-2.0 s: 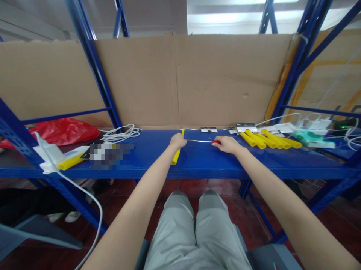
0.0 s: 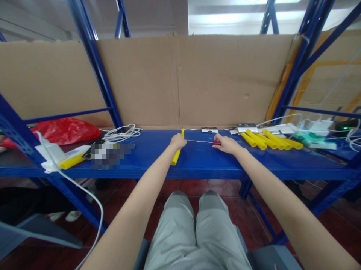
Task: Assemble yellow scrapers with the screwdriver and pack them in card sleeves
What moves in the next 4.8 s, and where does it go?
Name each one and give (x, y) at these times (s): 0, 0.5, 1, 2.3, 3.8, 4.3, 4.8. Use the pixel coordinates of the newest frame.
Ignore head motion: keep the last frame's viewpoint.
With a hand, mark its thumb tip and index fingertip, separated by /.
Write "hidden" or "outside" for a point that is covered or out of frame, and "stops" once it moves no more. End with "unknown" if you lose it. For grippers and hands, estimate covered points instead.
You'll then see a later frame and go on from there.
red-handled screwdriver: (209, 142) (210, 142) (210, 142) (217, 142) (224, 145) stops
left hand: (183, 141)/(181, 140) (184, 142)/(183, 139) (183, 142)/(182, 140) (183, 142)/(181, 140) (190, 145)/(187, 139) stops
right hand: (214, 145)/(214, 141) (214, 143)/(216, 144) (214, 145)/(214, 142) (223, 144)/(223, 144) (224, 132)/(221, 133) (213, 140)/(210, 140) (210, 139)/(210, 140)

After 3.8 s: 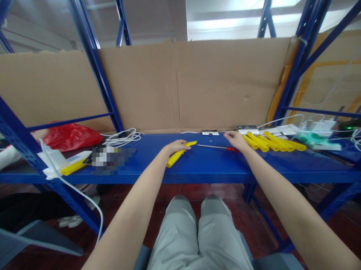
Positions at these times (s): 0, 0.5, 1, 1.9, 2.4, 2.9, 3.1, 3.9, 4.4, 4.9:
yellow scraper: (179, 153) (179, 153) (181, 154) (182, 155) (182, 156) (182, 156) (182, 156) (185, 155) (186, 153) (184, 150)
left hand: (191, 149)/(188, 142) (189, 147)/(185, 141) (190, 147)/(185, 140) (191, 148)/(188, 139) (191, 149)/(191, 142) (191, 150)/(191, 142) (191, 149)/(191, 142) (194, 148)/(196, 142) (189, 154)/(196, 145) (189, 146)/(190, 134)
right hand: (225, 135)/(222, 136) (214, 143)/(211, 142) (211, 142)/(211, 143) (196, 140)/(197, 143) (196, 144)/(195, 146) (194, 145)/(195, 147) (194, 144)/(194, 144) (198, 141)/(194, 138) (198, 141)/(195, 139) (211, 133)/(208, 132)

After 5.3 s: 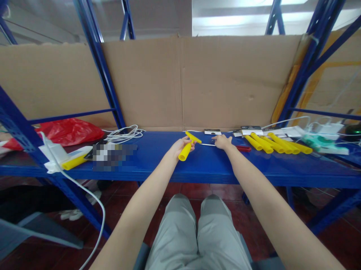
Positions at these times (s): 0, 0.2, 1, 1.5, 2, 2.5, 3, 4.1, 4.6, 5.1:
yellow scraper: (188, 146) (189, 149) (192, 153) stops
left hand: (191, 142)/(193, 135) (193, 144)/(195, 137) (198, 147)/(197, 137) (199, 148)/(199, 137) (200, 148)/(200, 137) (198, 147)/(199, 138) (200, 148)/(202, 139) stops
right hand: (216, 142)/(211, 139) (216, 142)/(210, 140) (214, 141)/(216, 140) (201, 135)/(206, 135) (200, 138)/(202, 136) stops

